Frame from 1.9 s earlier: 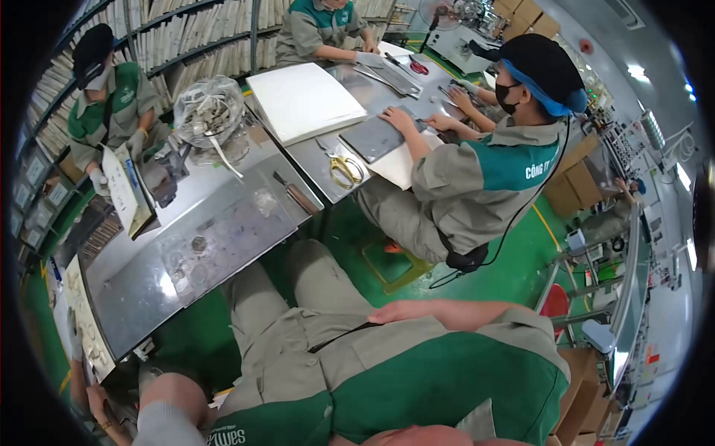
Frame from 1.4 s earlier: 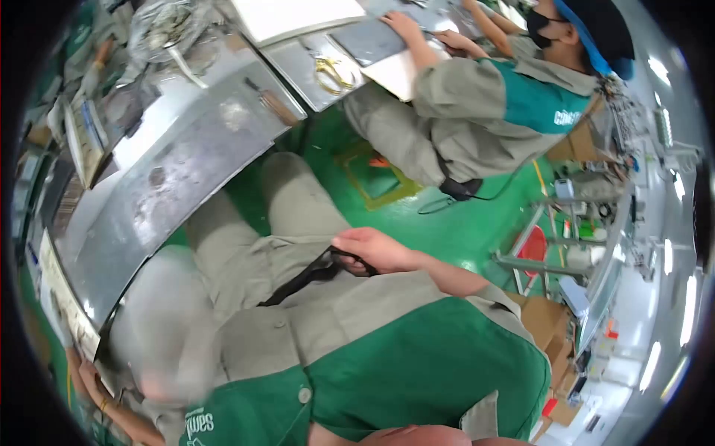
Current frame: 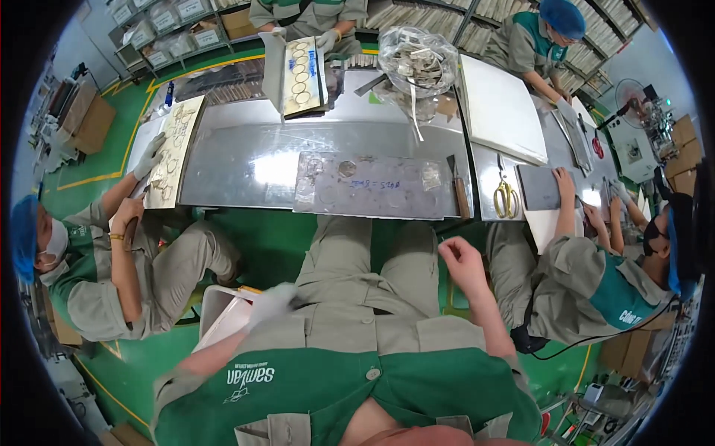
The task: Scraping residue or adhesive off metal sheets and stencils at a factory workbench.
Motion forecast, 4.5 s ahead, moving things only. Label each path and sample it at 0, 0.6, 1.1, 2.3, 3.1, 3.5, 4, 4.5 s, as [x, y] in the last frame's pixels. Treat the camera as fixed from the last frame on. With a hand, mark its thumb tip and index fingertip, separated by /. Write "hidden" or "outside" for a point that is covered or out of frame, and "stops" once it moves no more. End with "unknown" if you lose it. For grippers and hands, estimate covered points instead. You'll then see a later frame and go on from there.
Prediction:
wooden-handled scraper: [458, 187] [458, 187] [458, 187] [447, 199] [445, 191] [448, 202] [442, 207] [435, 203]
left hand: [298, 306]/[294, 297] [313, 295]/[315, 287] [296, 318]/[301, 311] [433, 216]/[418, 163] [432, 212]/[417, 158] [433, 214]/[419, 161] [423, 218]/[413, 157] [424, 218]/[411, 160]
right hand: [438, 247]/[440, 247] [404, 324]/[402, 316] [409, 289]/[406, 276] [452, 215]/[450, 207] [454, 209]/[449, 200] [455, 216]/[453, 208] [446, 229]/[447, 209] [444, 229]/[441, 213]

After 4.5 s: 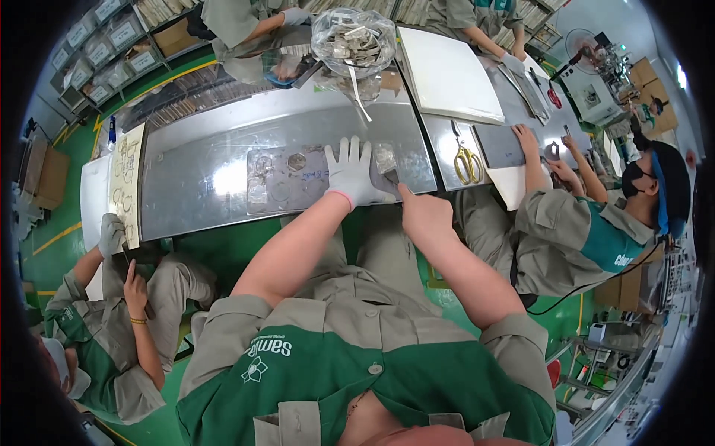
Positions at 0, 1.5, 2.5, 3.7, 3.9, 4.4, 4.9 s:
wooden-handled scraper: [398, 184] [393, 189] [407, 185] [420, 184] [410, 188] stops
right hand: [412, 208]/[406, 193] [405, 211]/[399, 188] [415, 205]/[414, 187] [427, 206]/[425, 187] [419, 206]/[416, 190] [418, 201]/[416, 195] [419, 207]/[411, 193]

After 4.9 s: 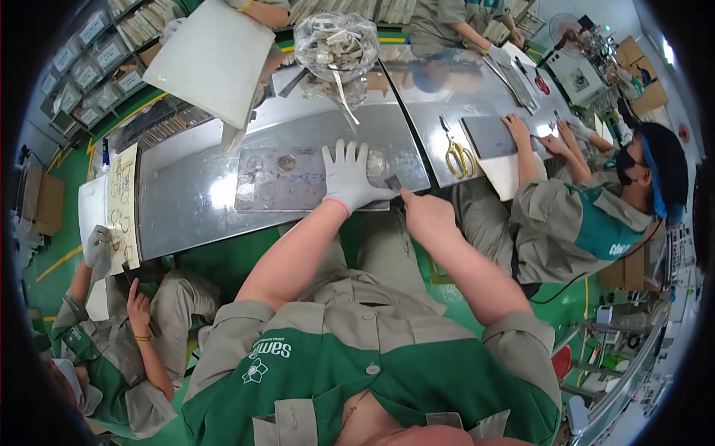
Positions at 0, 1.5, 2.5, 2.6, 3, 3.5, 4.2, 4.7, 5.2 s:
wooden-handled scraper: [399, 190] [390, 184] [392, 181] [394, 185] [390, 170] [389, 170] [377, 172] [378, 167] [386, 169]
rectangular metal sheet with blue writing: [313, 178] [312, 178] [309, 178] [309, 178] [309, 177] [309, 177] [294, 182] [297, 167] [308, 173]
left hand: [389, 192]/[362, 142] [382, 186]/[359, 138] [382, 183]/[357, 135] [384, 183]/[359, 134] [387, 184]/[357, 136] [385, 184]/[357, 137] [374, 176]/[351, 135] [371, 169]/[350, 126] [382, 181]/[355, 133]
right hand: [413, 204]/[404, 191] [397, 204]/[393, 187] [396, 197]/[393, 184] [399, 200]/[397, 183] [402, 188]/[395, 177] [398, 189]/[391, 172] [388, 191]/[385, 187] [381, 188]/[377, 170] [396, 190]/[388, 172]

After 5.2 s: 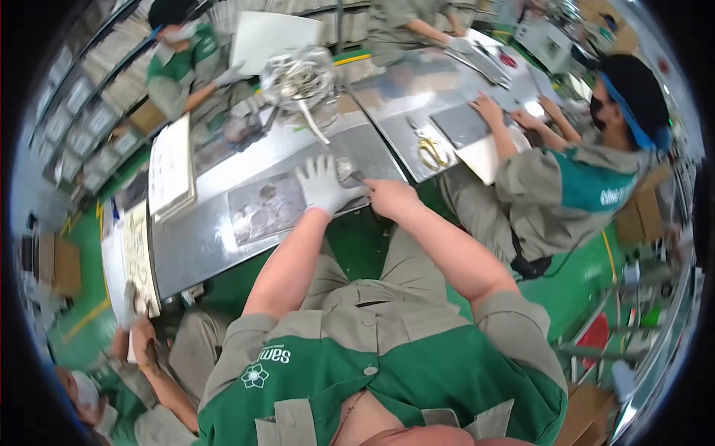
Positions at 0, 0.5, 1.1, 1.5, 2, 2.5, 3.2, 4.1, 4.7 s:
wooden-handled scraper: [364, 180] [361, 176] [361, 175] [361, 177] [362, 168] [361, 163] [363, 172] [358, 165] [372, 187]
right hand: [377, 196]/[367, 182] [378, 189]/[370, 185] [373, 188]/[368, 184] [369, 188]/[369, 186] [374, 186]/[367, 175] [375, 185]/[368, 173] [377, 186]/[367, 169] [370, 180]/[368, 172] [378, 201]/[378, 181]

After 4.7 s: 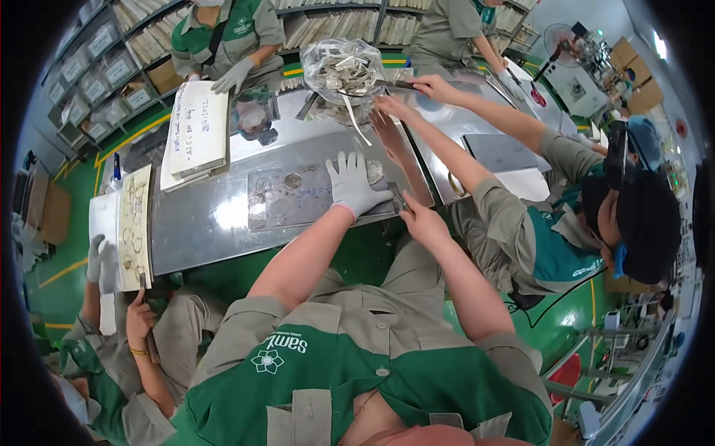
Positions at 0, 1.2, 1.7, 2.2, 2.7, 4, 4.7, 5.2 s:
wooden-handled scraper: [399, 197] [388, 180] [383, 179] [377, 179] [377, 179] [377, 178] [384, 180] [375, 172]
right hand: [403, 213]/[405, 193] [399, 198]/[392, 184] [393, 198]/[390, 189] [388, 200]/[385, 183] [386, 193]/[385, 184] [391, 193]/[383, 177] [393, 192]/[385, 179] [387, 192]/[381, 176]

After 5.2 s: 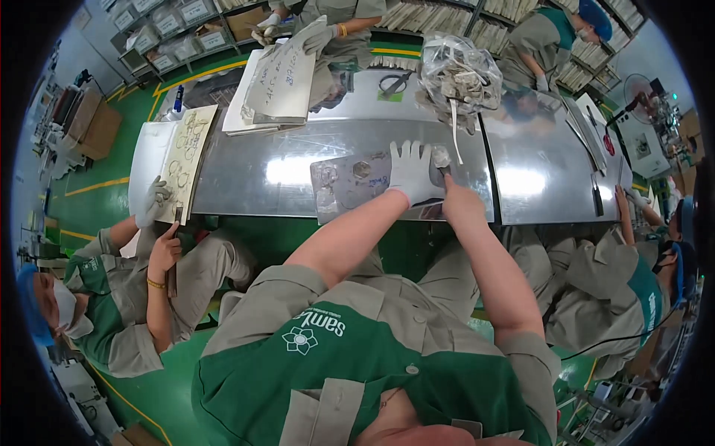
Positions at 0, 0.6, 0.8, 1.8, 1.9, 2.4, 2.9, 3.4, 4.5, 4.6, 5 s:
wooden-handled scraper: [446, 174] [447, 178] [442, 182] [453, 184] [454, 174] [448, 191] [450, 194] [450, 195] [449, 195] [450, 196] [446, 191]
left hand: [445, 189]/[427, 145] [443, 191]/[429, 145] [441, 191]/[428, 146] [442, 200]/[429, 149] [444, 196]/[429, 146] [434, 190]/[433, 172] [437, 187]/[438, 180] [436, 174]/[434, 167] [433, 170]/[433, 163] [433, 169]/[433, 163] [431, 163]/[430, 158]
right hand: [453, 197]/[450, 179] [455, 201]/[449, 182] [451, 199]/[446, 182] [459, 200]/[456, 189] [458, 191]/[455, 180] [447, 214]/[450, 195] [451, 213]/[452, 194] [450, 218]/[452, 198] [452, 218]/[452, 198] [450, 219]/[451, 199] [446, 217]/[449, 197]

